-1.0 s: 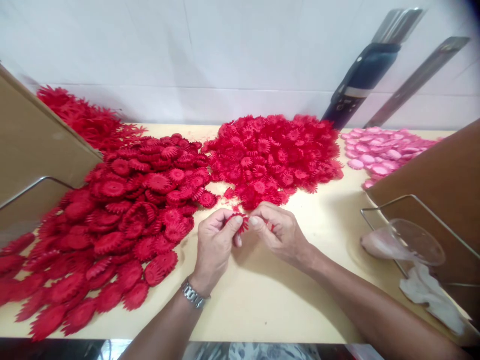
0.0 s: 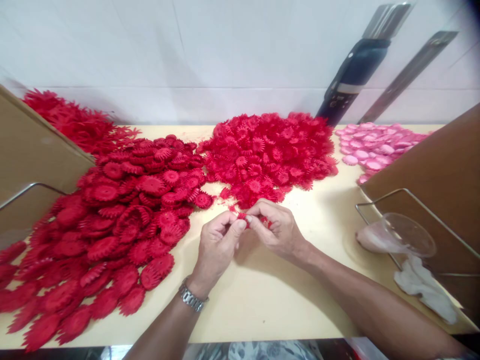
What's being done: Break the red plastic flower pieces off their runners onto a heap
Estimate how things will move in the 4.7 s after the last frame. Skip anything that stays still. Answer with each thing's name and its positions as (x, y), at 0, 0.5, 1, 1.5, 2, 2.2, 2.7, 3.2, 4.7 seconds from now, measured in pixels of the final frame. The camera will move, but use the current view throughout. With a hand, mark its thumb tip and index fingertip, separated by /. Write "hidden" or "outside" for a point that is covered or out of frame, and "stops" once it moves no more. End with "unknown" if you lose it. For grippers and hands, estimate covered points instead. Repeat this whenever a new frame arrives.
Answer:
stack of red plastic flower pieces: (242, 220) (245, 230) (240, 215) (226, 220) (222, 217) (229, 219) (235, 229) (222, 212) hidden
red plastic flower piece: hidden hidden (249, 209) (247, 218) (252, 221) (250, 224) (248, 231) hidden hidden
left hand: (244, 221)/(239, 237) (244, 226)/(235, 243) (240, 219)/(243, 215) (241, 214)/(236, 223) (232, 211)/(230, 221) (240, 217)/(238, 217) (247, 224)/(241, 226) (234, 207)/(234, 211) (214, 225)/(224, 230)
right hand: (249, 216)/(247, 224) (268, 199)/(269, 210) (251, 209)/(252, 216) (251, 205)/(242, 223) (245, 213)/(254, 225) (242, 219)/(258, 229) (242, 224)/(255, 235) (262, 206)/(266, 175) (257, 99)/(263, 95)

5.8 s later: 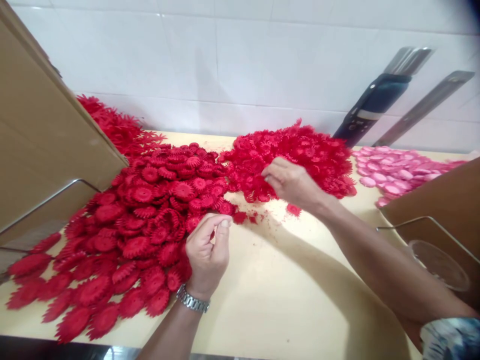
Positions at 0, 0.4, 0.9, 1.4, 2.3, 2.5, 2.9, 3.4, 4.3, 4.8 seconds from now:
stack of red plastic flower pieces: (223, 207) (223, 207) (223, 207) (223, 207) (223, 207) (220, 209) (238, 210) (258, 201) (440, 251) hidden
left hand: (225, 224)/(234, 221) (221, 224)/(229, 222) (221, 225)/(230, 223) (224, 226)/(232, 225) (234, 230)/(239, 239) (237, 232)/(241, 241) (239, 234)/(241, 239) (255, 219)/(260, 214) (242, 215)/(241, 214) (246, 207)/(246, 210)
right hand: (268, 173)/(260, 179) (255, 190)/(251, 190) (244, 208)/(241, 210) (285, 140)/(280, 142) (230, 207)/(229, 211) (229, 209)/(227, 211) (242, 202)/(241, 206) (263, 198)/(259, 197) (463, 254)/(455, 259) (416, 252)/(414, 266)

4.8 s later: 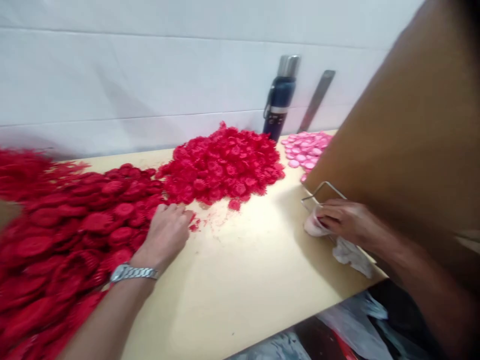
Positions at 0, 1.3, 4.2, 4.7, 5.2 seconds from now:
stack of red plastic flower pieces: hidden hidden (328, 215) (298, 217) (261, 220)
left hand: (186, 221)/(189, 224) (177, 174)/(186, 172) (201, 277)/(204, 267) (194, 282)/(201, 290) (208, 253)/(225, 244)
right hand: (319, 216)/(322, 227) (318, 216)/(319, 224) (332, 212)/(325, 215) unknown

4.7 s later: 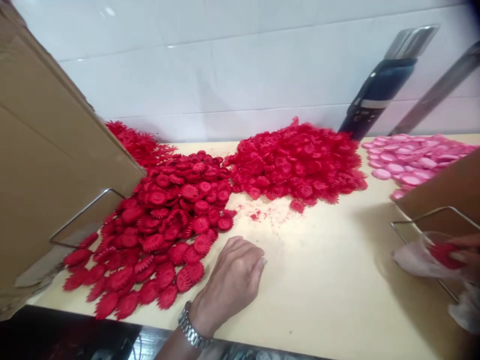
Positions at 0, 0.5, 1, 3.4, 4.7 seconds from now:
stack of red plastic flower pieces: (399, 238) (346, 226) (258, 227) (272, 221) (258, 227)
left hand: (259, 261)/(263, 271) (287, 240)/(298, 238) (260, 214)/(267, 215) (274, 221)/(272, 204) (256, 205)/(262, 213)

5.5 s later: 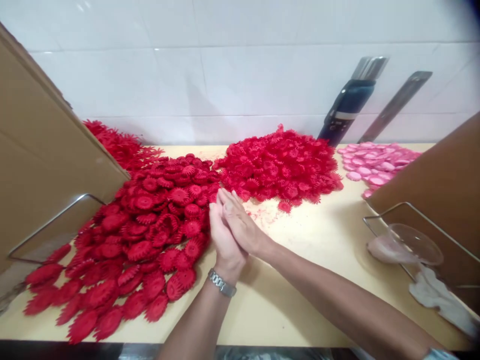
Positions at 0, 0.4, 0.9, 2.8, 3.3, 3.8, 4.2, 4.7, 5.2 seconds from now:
right hand: (220, 209)/(214, 193) (230, 220)/(224, 197) (236, 213)/(232, 191) (239, 205)/(237, 182) (231, 201)/(234, 173) (213, 209)/(218, 182) (224, 204)/(221, 184) (214, 211)/(216, 189) (206, 217)/(207, 186)

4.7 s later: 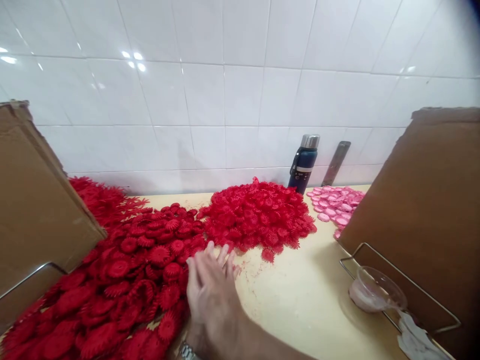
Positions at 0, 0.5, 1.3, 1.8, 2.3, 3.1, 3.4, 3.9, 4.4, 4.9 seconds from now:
stack of red plastic flower pieces: hidden hidden hidden hidden (229, 282) (238, 285) (236, 288) (246, 291) (245, 293) (247, 285)
left hand: (194, 260)/(213, 239) (180, 264)/(198, 238) (189, 256)/(209, 233) (210, 254)/(226, 238) (217, 255)/(232, 253) (244, 283)/(242, 274) (244, 279)/(240, 276) (246, 282)/(250, 285) (250, 289)/(250, 284) (245, 284)/(252, 283)
right hand: (198, 273)/(201, 246) (189, 282)/(192, 246) (196, 290)/(202, 249) (214, 262)/(217, 233) (242, 259)/(233, 256) (245, 273)/(262, 293) (245, 280)/(252, 278) (244, 284)/(248, 290) (260, 266)/(257, 275) (241, 292)/(243, 286)

